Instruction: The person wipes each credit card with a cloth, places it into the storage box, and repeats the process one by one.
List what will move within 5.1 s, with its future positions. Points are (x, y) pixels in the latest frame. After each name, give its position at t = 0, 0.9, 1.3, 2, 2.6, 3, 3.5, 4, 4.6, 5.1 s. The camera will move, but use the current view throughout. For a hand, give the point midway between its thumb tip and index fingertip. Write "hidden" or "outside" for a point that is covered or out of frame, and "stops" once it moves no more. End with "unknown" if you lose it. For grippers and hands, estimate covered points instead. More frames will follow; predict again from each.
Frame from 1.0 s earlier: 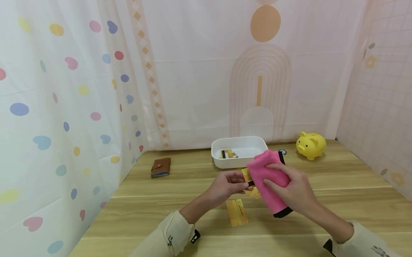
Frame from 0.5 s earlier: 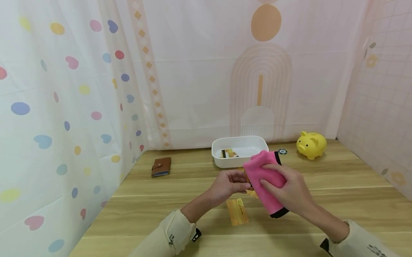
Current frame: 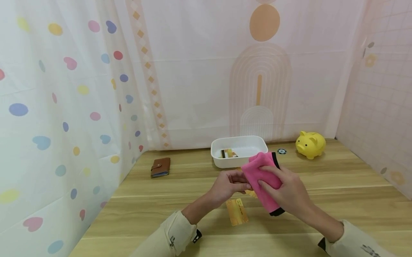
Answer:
pink cloth with black trim: (265, 181) (269, 179) (272, 177) (276, 174) (275, 178) (275, 179) (276, 179) (275, 180) stops
yellow credit card: (247, 178) (248, 176) (248, 173) (245, 164) (232, 154) stops
left hand: (241, 182) (236, 181) (233, 180) (227, 173) (218, 161) (216, 156) (213, 154) (214, 158) (227, 175) (231, 196)
right hand: (251, 177) (255, 172) (258, 169) (261, 166) (260, 169) (260, 170) stops

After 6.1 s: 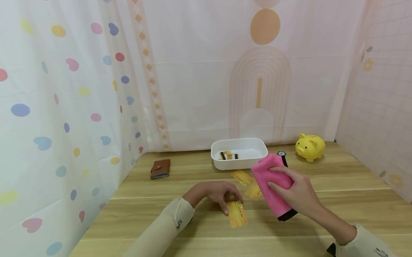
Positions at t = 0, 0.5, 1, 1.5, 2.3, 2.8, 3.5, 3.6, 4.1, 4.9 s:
pink cloth with black trim: (274, 186) (275, 186) (273, 187) (273, 187) (273, 187) (272, 187) (271, 187) (271, 188) (266, 188) (269, 185)
yellow credit card: (236, 213) (236, 213) (237, 208) (241, 202) (250, 197) (251, 186) stops
left hand: (226, 207) (225, 207) (222, 203) (228, 192) (235, 186) (235, 184) (236, 185) (237, 186) (242, 186) (241, 186)

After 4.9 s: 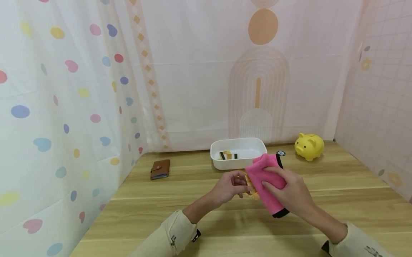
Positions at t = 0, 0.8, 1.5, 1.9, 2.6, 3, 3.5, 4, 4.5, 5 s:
pink cloth with black trim: (268, 184) (273, 182) (277, 180) (281, 177) (285, 176) (284, 176) stops
yellow credit card: (250, 183) (253, 182) (252, 179) (253, 178) (253, 174) (255, 174) (254, 175) (253, 172) (248, 182) (247, 175)
left hand: (240, 185) (238, 184) (235, 183) (234, 183) (231, 177) (231, 173) (231, 176) (232, 173) (230, 172) (228, 173)
right hand: (254, 177) (259, 175) (263, 172) (268, 170) stops

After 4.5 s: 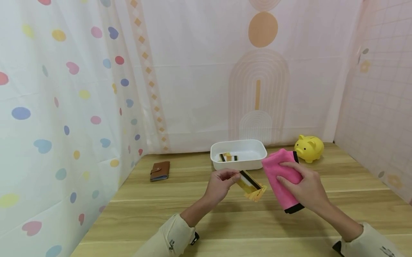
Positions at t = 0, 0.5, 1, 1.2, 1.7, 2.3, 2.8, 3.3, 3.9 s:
pink cloth with black trim: (283, 179) (282, 179) (276, 182) (273, 182) (265, 182) (259, 183) (259, 180) (255, 171) (252, 155)
yellow credit card: (248, 183) (247, 176) (248, 176) (248, 177) (244, 179) hidden hidden (240, 171) (239, 156)
left hand: (230, 174) (228, 175) (232, 179) (233, 180) (234, 181) (236, 182) (234, 180) (229, 173) (228, 156)
right hand: (269, 171) (268, 171) (261, 173) (259, 174) (251, 175) (245, 176) (246, 172) (243, 164) (240, 149)

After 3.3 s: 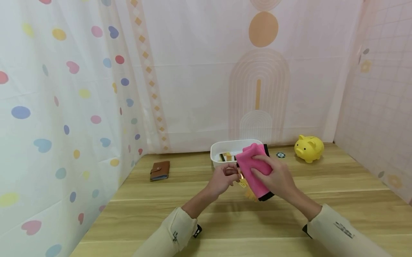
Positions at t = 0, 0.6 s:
pink cloth with black trim: (256, 171) (253, 155)
yellow credit card: (240, 171) (239, 156)
left hand: (230, 173) (229, 156)
right hand: (243, 164) (241, 149)

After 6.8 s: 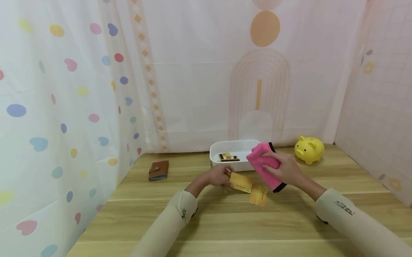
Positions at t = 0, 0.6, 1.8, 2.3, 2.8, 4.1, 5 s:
pink cloth with black trim: (267, 166) (266, 165) (257, 168) (258, 168) (260, 166) (271, 163) (274, 164)
yellow credit card: (241, 183) (245, 170) hidden hidden (245, 163) (247, 161) (249, 159)
left hand: (225, 179) (228, 168) (233, 161) (234, 161) (234, 161) (231, 160) (228, 161)
right hand: (252, 162) (253, 158) (244, 162) (243, 161) (246, 160) (257, 156) (260, 155)

